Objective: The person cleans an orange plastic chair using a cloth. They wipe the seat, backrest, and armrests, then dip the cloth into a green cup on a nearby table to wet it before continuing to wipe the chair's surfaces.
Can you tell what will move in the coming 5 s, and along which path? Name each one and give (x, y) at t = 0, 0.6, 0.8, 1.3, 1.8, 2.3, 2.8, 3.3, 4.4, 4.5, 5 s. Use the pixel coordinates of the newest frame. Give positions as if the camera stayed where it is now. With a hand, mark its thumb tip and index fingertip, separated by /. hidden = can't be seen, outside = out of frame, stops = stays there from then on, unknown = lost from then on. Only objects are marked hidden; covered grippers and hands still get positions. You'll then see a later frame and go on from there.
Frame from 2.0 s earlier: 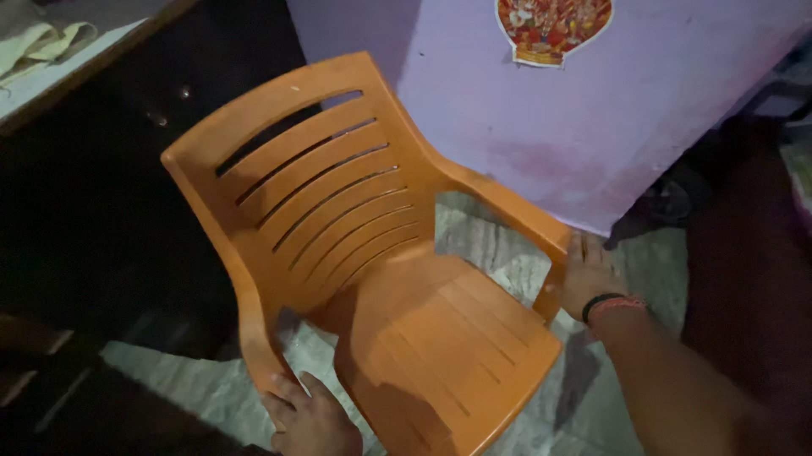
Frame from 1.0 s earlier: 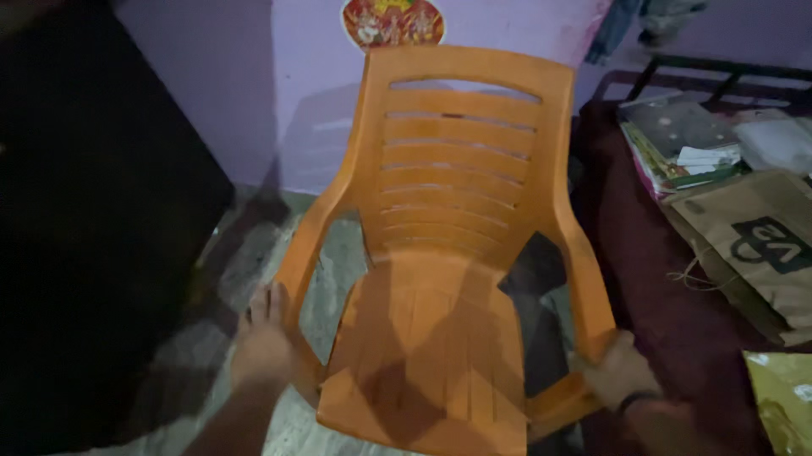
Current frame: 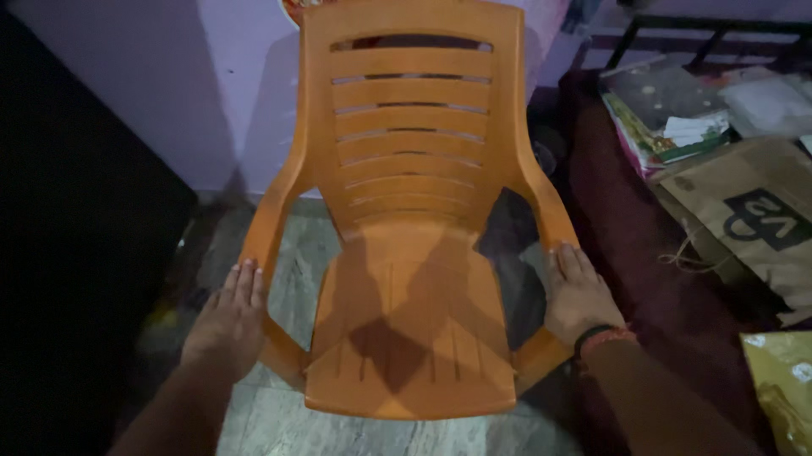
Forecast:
orange plastic armchair: (411, 231) (412, 221) (416, 215) (420, 203) (417, 201) (417, 214) stops
left hand: (249, 315)/(256, 266) (270, 319)/(260, 255) (279, 313)/(269, 248) (288, 313)/(279, 251) (286, 303)/(279, 245) (364, 315)/(341, 272) (387, 347)/(344, 318) outside unknown
right hand: (558, 290)/(554, 248) (534, 290)/(550, 237) (549, 282)/(567, 229) (552, 283)/(566, 235) (547, 281)/(558, 236) (475, 274)/(504, 249) (510, 305)/(519, 298) (451, 383)/(434, 354) unknown

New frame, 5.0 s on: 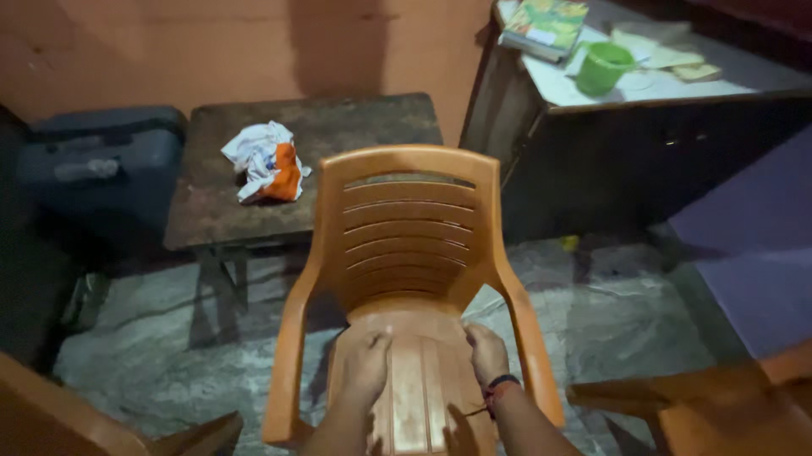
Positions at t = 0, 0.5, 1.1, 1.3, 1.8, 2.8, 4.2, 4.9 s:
orange plastic armchair: (406, 304) (406, 304) (408, 304) (414, 301) (412, 309) (421, 307) outside outside
left hand: (386, 331)/(383, 330) (393, 350)/(374, 348) (383, 373)/(370, 348) (373, 376)/(361, 346) (373, 385)/(365, 347) (372, 384)/(353, 340) (709, 419)/(672, 365) outside
right hand: (469, 326)/(462, 321) (469, 336)/(465, 336) (461, 358)/(474, 341) (470, 365)/(486, 344) (470, 376)/(486, 347) (474, 376)/(489, 348) outside outside

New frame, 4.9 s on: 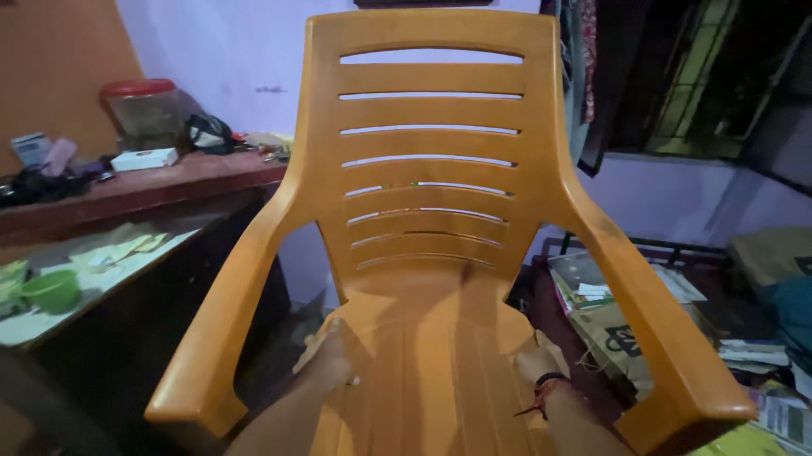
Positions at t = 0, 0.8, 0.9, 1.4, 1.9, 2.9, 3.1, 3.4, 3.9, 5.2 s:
orange plastic armchair: (425, 272) (428, 250) (428, 249) (429, 251) (430, 260) (421, 299) (416, 301) (420, 308) (427, 305) (427, 305)
left hand: (354, 383)/(335, 318) (371, 327)/(353, 282) (368, 326)/(350, 281) (370, 327)/(356, 283) (374, 330)/(359, 287) (381, 343)/(366, 319) (380, 343)/(366, 320) (389, 331)/(379, 308) (410, 316)/(402, 294) (402, 284)/(396, 274)
right hand: (516, 355)/(539, 328) (492, 299)/(513, 282) (486, 291)/(509, 276) (484, 296)/(506, 285) (491, 312)/(511, 295) (476, 347)/(485, 343) (473, 349)/(486, 345) (452, 330)/(470, 333) (439, 310)/(452, 303) (425, 280)/(436, 276)

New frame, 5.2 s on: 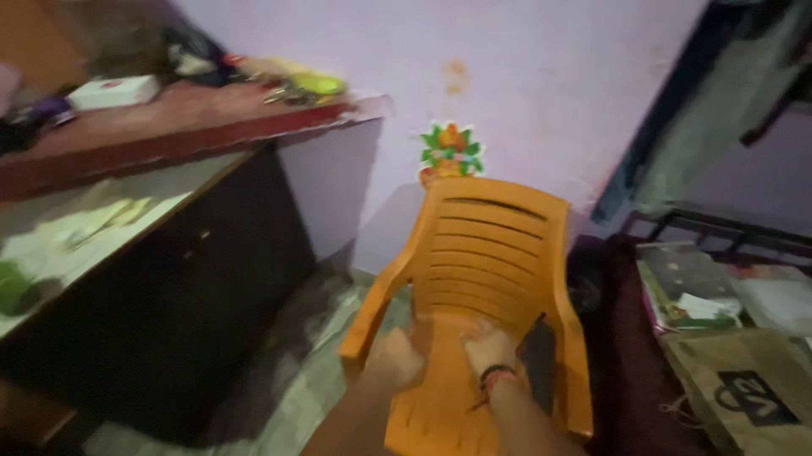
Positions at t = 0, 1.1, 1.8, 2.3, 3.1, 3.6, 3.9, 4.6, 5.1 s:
left hand: (425, 360)/(420, 331) outside outside outside outside outside outside outside outside
right hand: (462, 337)/(481, 324) (254, 432)/(280, 395) (230, 448)/(243, 412) outside outside outside outside outside outside

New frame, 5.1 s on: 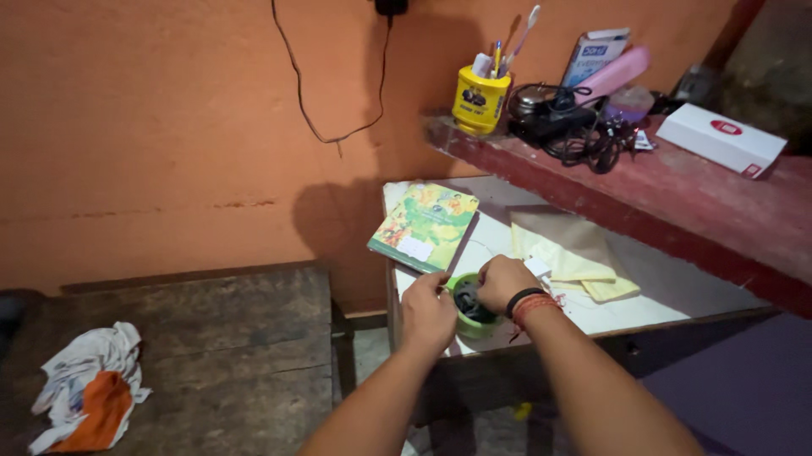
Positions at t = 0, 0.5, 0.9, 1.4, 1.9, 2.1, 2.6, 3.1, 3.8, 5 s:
small dark grey cloth: (471, 299) (488, 277) (484, 287) (495, 285) (486, 284) (478, 289) (469, 288) (484, 293) (484, 280) (476, 292)
left hand: (442, 291)/(446, 275) (485, 264)/(473, 254) (478, 275)/(472, 264) (499, 278)/(491, 258) (501, 284)/(489, 269) (488, 285)/(486, 270) (479, 284)/(478, 273) (484, 283)/(473, 279) (478, 272)/(474, 274) (477, 274)/(471, 275)
right hand: (483, 293)/(480, 289) (484, 264)/(484, 261) (490, 267)/(487, 271) (492, 255)/(483, 265) (483, 251)/(473, 270) (472, 266)/(473, 273) (472, 261)/(469, 271) (473, 269)/(464, 271) (479, 269)/(474, 274) (471, 253)/(469, 272)

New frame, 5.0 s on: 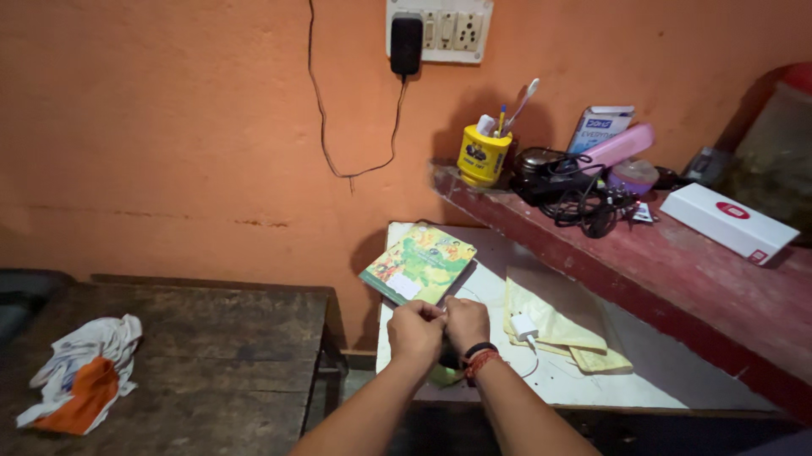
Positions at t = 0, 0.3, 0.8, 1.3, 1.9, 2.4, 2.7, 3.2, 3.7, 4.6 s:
small dark grey cloth: (445, 336) (448, 325) (449, 317) hidden hidden (465, 306) (460, 311) hidden hidden (448, 297)
left hand: (444, 317)/(439, 317) (440, 311)/(435, 313) (431, 299)/(432, 298) (449, 286)/(458, 305) (444, 289)/(463, 305) (435, 280)/(455, 298) (437, 281)/(465, 300) (436, 280)/(459, 295) (434, 278)/(457, 292) (438, 284)/(455, 292)
right hand: (449, 297)/(445, 315) (443, 295)/(445, 310) (447, 306)/(445, 299) (482, 281)/(463, 307) (464, 288)/(462, 304) (451, 302)/(458, 295) (449, 307)/(446, 299) (458, 286)/(454, 306) (447, 287)/(449, 298) (447, 300)/(444, 276)

